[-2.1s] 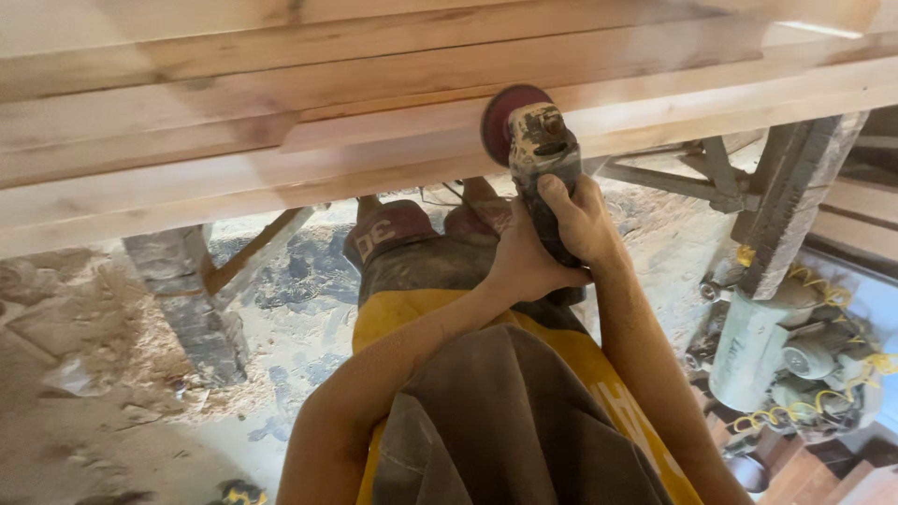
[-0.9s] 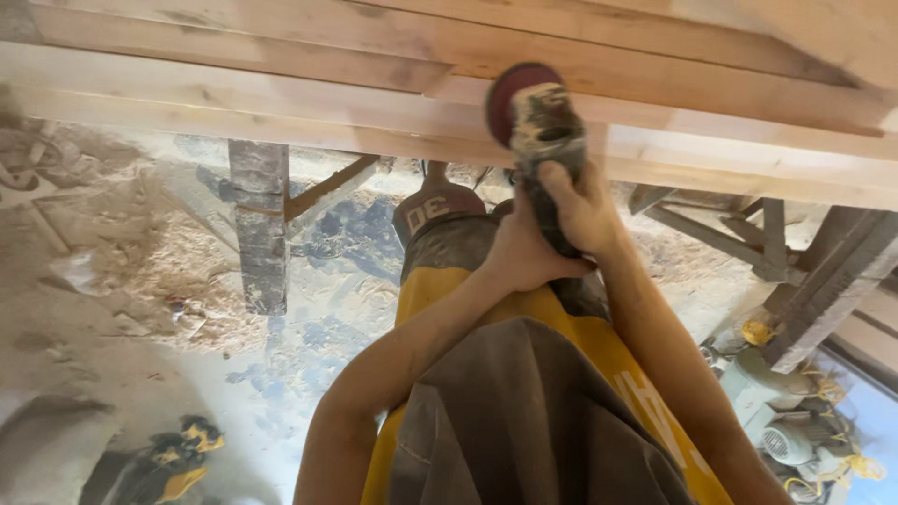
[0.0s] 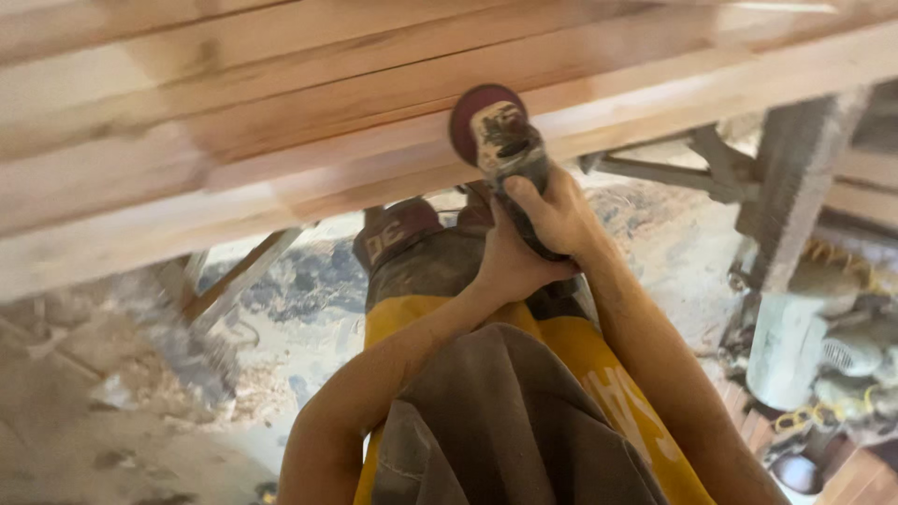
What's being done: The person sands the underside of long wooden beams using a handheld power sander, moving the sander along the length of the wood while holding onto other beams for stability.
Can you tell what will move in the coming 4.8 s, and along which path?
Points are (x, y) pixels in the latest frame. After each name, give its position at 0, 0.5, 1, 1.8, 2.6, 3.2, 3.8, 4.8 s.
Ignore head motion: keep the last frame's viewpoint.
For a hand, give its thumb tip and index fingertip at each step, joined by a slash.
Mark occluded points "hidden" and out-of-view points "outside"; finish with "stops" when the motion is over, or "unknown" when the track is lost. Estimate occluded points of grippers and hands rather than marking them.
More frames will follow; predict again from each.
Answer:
angle grinder with red sanding disc: (514, 161) (613, 135) (705, 121) (497, 155) (753, 121) (729, 204) (749, 224) (752, 225)
short pale wooden beam with mitred end: (470, 123) (470, 123) (470, 123) (470, 123) (470, 123) (539, 99) (558, 67) (605, 42)
left hand: (579, 264)/(518, 186) (658, 243)/(606, 163) (724, 234)/(676, 151) (588, 252)/(560, 194) (738, 229)/(719, 133) (503, 143)/(505, 102) (498, 128)/(472, 50) (529, 78)/(522, 31)
right hand: (514, 182)/(512, 165) (617, 151)/(608, 140) (715, 129)/(687, 125) (506, 188)/(526, 164) (777, 113)/(736, 118) (746, 195)/(719, 194) (756, 219)/(736, 212) (752, 218)/(738, 211)

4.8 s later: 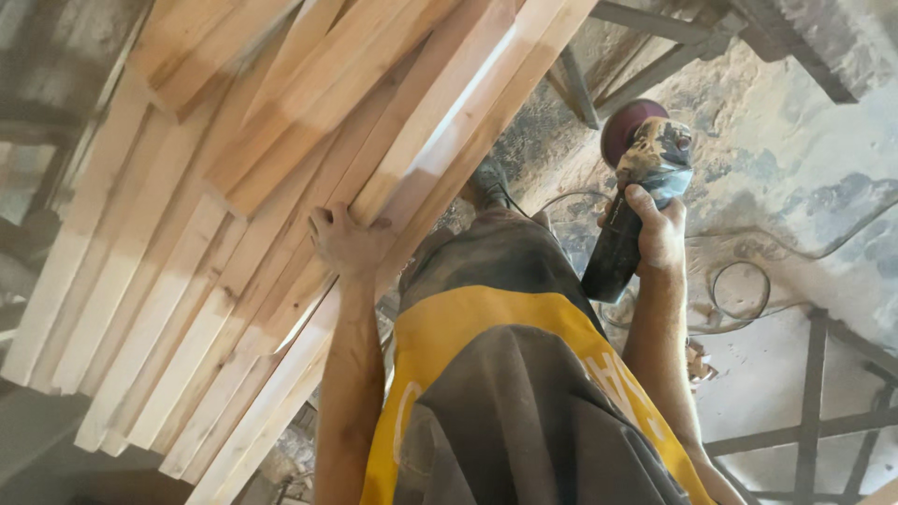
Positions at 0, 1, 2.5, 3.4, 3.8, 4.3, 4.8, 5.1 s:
angle grinder with red sanding disc: (643, 191) (554, 186) (343, 337) (287, 353) (332, 323) (302, 337) (387, 276) (365, 283)
short pale wooden beam with mitred end: (396, 175) (343, 255) (320, 281) (336, 241) stops
left hand: (382, 223)/(349, 209) (322, 304)/(264, 312) (412, 406)/(363, 361) (280, 314)/(276, 312) (284, 315)/(271, 310) stops
right hand: (630, 190)/(626, 183) (544, 217)/(541, 183) (347, 375)/(348, 328) (313, 377)/(278, 327) (354, 351)/(330, 297) (323, 364)/(301, 312) (398, 305)/(389, 247) (378, 307)/(366, 252)

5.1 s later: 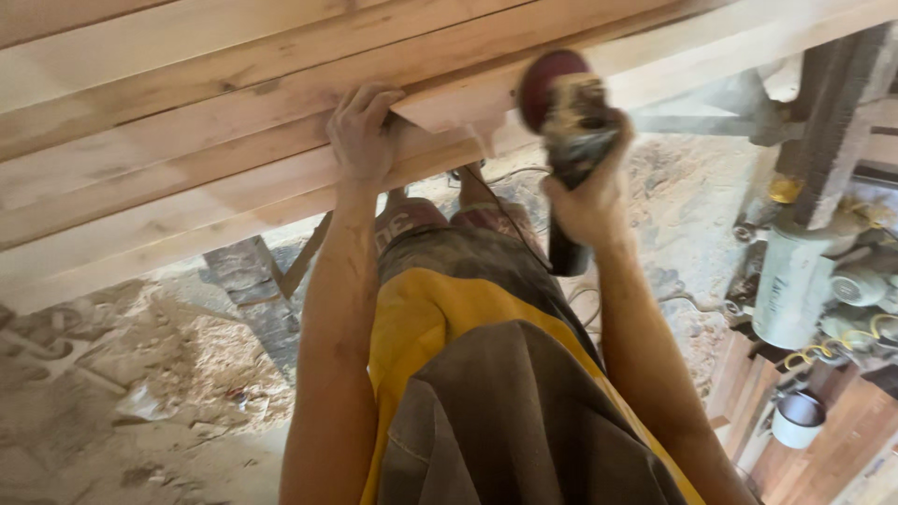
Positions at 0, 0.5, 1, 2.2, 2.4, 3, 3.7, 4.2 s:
angle grinder with red sanding disc: (575, 144) (466, 149) (671, 115) (755, 87) (742, 108) (643, 80) (736, 54) (771, 68)
short pale wooden beam with mitred end: (589, 73) (591, 75) (607, 68) (595, 66) (595, 63) (614, 49) (628, 37) (645, 36)
left hand: (395, 114)/(400, 94) (402, 109)/(401, 98) (408, 116)/(409, 96) (401, 113)/(410, 96) (409, 126)/(403, 81) (478, 80)/(474, 71) (487, 81)/(475, 67) (499, 85)/(483, 65)
right hand: (559, 180)/(626, 110) (470, 199)/(518, 116) (646, 144)/(724, 84) (728, 112)/(809, 67) (717, 133)/(795, 100) (637, 138)/(689, 62) (707, 95)/(779, 45) (747, 95)/(819, 56)

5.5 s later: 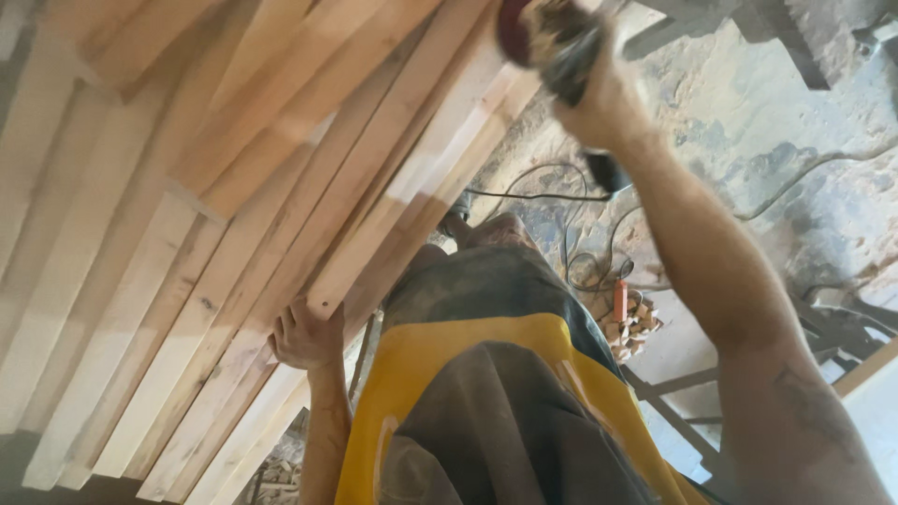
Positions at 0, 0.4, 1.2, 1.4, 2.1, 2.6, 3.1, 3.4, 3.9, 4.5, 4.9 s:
angle grinder with red sanding disc: (568, 56) (584, 24) (602, 35) (618, 18) (473, 182) (538, 102) (487, 119) (448, 159) (636, 14) (619, 137) (615, 152)
short pale wooden beam with mitred end: (418, 166) (408, 164) (428, 164) (427, 165) (417, 179) (394, 199) (388, 201) (385, 189) (409, 171) (342, 271) (237, 322)
left hand: (334, 300)/(305, 301) (331, 297)/(300, 303) (340, 296)/(311, 302) (339, 293)/(310, 303) (336, 285)/(313, 295) (320, 317)/(289, 328) (317, 314)/(290, 320) (317, 308)/(291, 312) (329, 319)/(284, 308) (367, 282)/(317, 284) (280, 357)/(269, 364)
right hand: (560, 93)/(609, 6) (564, 41)/outside (595, 66)/outside (608, 41)/outside (478, 231)/(497, 158) (542, 137)/(565, 74) (483, 154)/(527, 87) (471, 195)/(477, 120) (615, 42)/outside (607, 136)/(657, 95) (604, 154)/(646, 124)

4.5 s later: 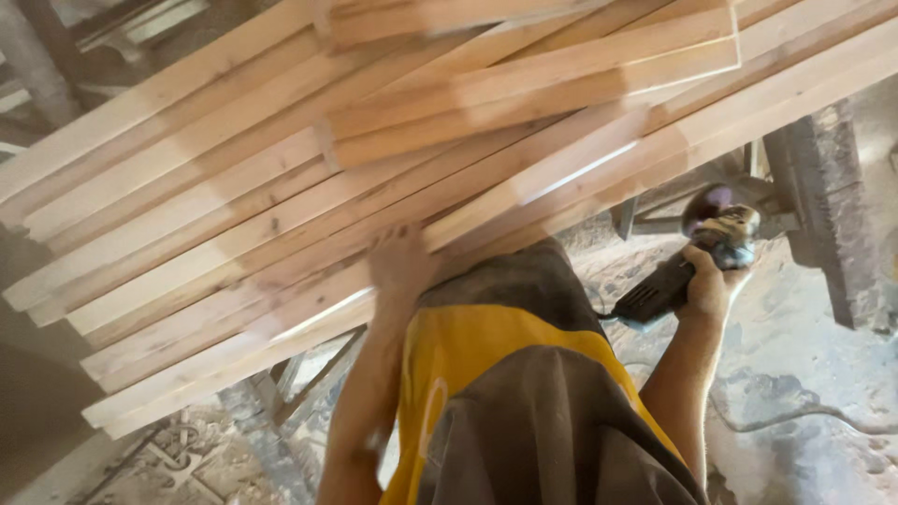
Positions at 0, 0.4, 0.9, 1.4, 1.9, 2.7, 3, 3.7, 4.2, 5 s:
angle grinder with red sanding disc: (697, 260) (686, 272) (674, 269) (675, 261) (663, 276) (653, 244) (682, 255) (692, 322) (702, 304) (730, 265)
short pale wooden beam with mitred end: (470, 213) (345, 212) (325, 244) (324, 285) (300, 304) (262, 305) (250, 252) (278, 201) stops
short orange-toned wooden beam: (533, 91) (533, 91) (533, 91) (533, 91) (533, 91) (533, 91) (533, 91) (526, 47) (534, 127) (539, 179)
left hand: (455, 248)/(416, 227) (337, 269)/(317, 273) (317, 271)/(333, 284) (310, 289)/(299, 262) (210, 301)/(203, 306) (329, 369)/(278, 370) (271, 302)/(224, 299) (435, 113)/(439, 47) (435, 213)/(416, 161) (460, 231)/(422, 191)
right hand: (692, 252)/(740, 246) (680, 266)/(719, 265) (668, 260)/(706, 248) (667, 260)/(706, 236) (657, 270)/(662, 247) (646, 242)/(668, 212) (675, 254)/(717, 229) (683, 317)/(731, 313) (699, 295)/(735, 286) (753, 280)/(719, 249)

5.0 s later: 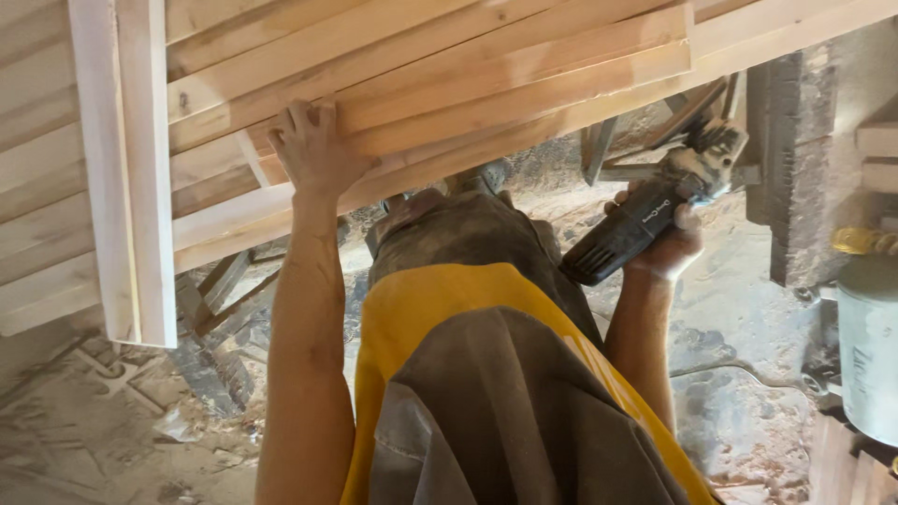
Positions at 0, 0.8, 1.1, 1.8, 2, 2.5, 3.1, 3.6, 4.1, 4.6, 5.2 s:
angle grinder with red sanding disc: (666, 196) (697, 187) (692, 195) (608, 163) (486, 141) (295, 193) (261, 187) (379, 141) (238, 196) (268, 182) (383, 147)
short orange-toned wooden beam: (470, 95) (468, 91) (454, 91) (419, 99) stops
left hand: (381, 159)/(331, 107) (469, 125)/(424, 77) (454, 123)/(422, 74) (481, 186)/(449, 136) (496, 248)/(442, 155) (355, 271)/(299, 219) (322, 263)/(288, 209) (409, 241)/(385, 179) (298, 257)/(279, 212) (322, 258)/(295, 203) (423, 239)/(389, 177)
right hand: (687, 211)/(657, 179) (723, 210)/(687, 167) (721, 217)/(678, 181) (667, 158)/(607, 125) (512, 155)/(488, 126) (293, 205)/(299, 197) (243, 210)/(263, 191) (361, 155)/(373, 153) (232, 224)/(260, 191) (256, 212)/(277, 188) (367, 166)/(383, 154)

